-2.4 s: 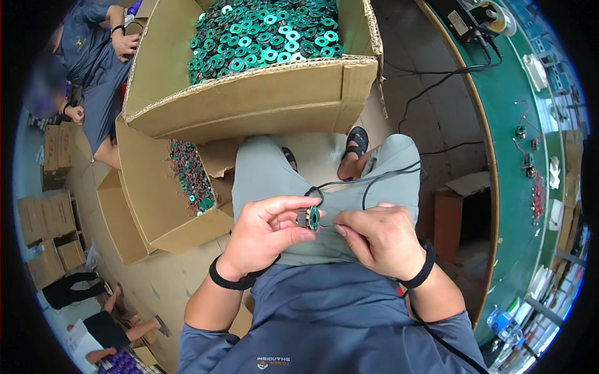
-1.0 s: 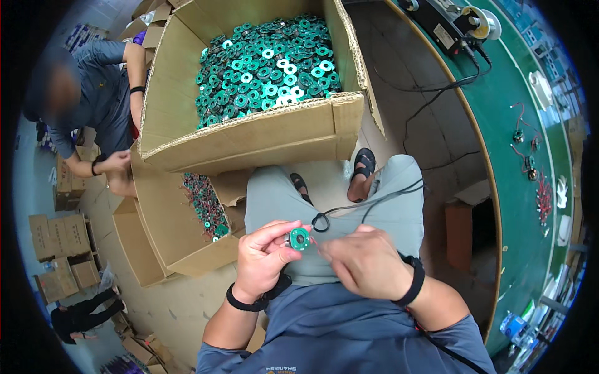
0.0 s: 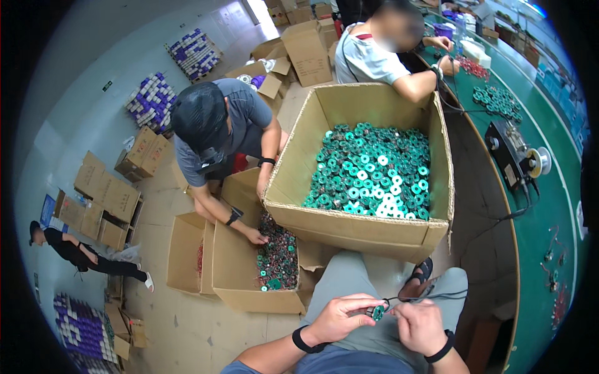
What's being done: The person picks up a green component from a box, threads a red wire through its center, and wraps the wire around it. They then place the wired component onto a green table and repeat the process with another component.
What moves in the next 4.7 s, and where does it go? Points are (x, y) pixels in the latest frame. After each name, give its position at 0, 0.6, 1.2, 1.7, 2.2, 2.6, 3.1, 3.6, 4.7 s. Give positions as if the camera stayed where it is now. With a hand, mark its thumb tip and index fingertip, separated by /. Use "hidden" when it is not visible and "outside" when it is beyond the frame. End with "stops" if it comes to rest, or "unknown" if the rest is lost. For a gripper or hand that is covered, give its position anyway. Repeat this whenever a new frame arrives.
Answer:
left hand: (372, 320)/(382, 302) (370, 318)/(381, 299) (369, 317)/(380, 300) (365, 316)/(375, 297) (362, 316)/(371, 297) (363, 319)/(373, 300) stops
right hand: (397, 322)/(392, 322) (390, 328)/(389, 329) (387, 321)/(387, 321) (387, 324)/(385, 322) (390, 323)/(386, 322) (389, 322)/(384, 320) (388, 330)/(380, 330) (393, 324)/(387, 325) (389, 321)/(388, 323)

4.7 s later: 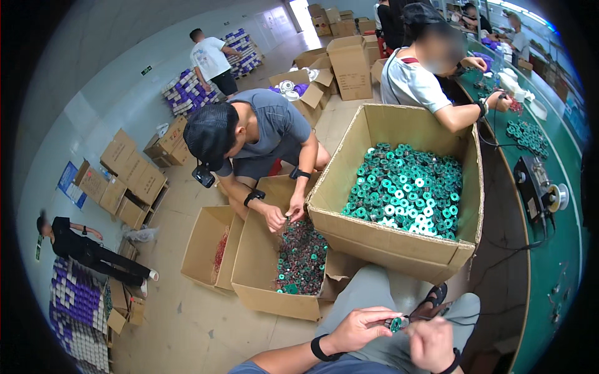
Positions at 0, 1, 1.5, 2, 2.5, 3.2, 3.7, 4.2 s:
green ring component with red wire: (394, 324) (391, 323) (382, 324) (384, 322) (382, 326) (381, 322) hidden hidden
left hand: (387, 329)/(400, 313) (385, 331)/(395, 314) (380, 331)/(388, 311) (380, 332)/(389, 311) (378, 332)/(388, 314) (373, 326)/(384, 313) (371, 312)/(380, 302) (366, 205)/(371, 208)
right hand: (411, 331)/(409, 334) (404, 340)/(401, 341) (400, 341)/(396, 336) (399, 341)/(397, 338) (396, 341)/(399, 342) (396, 336)/(394, 338) (385, 333)/(389, 336) (390, 327)/(389, 325)

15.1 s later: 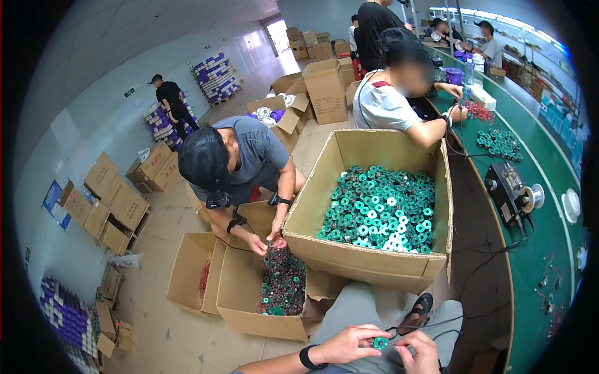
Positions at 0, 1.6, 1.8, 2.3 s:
green ring component with red wire: (379, 343) (365, 333) (367, 333) (370, 337)
left hand: (380, 354)/(392, 335) (367, 341)/(374, 327) stops
right hand: (399, 348)/(401, 346) (387, 347)/(383, 344) (391, 344)/(386, 340) (388, 350)/(384, 346)

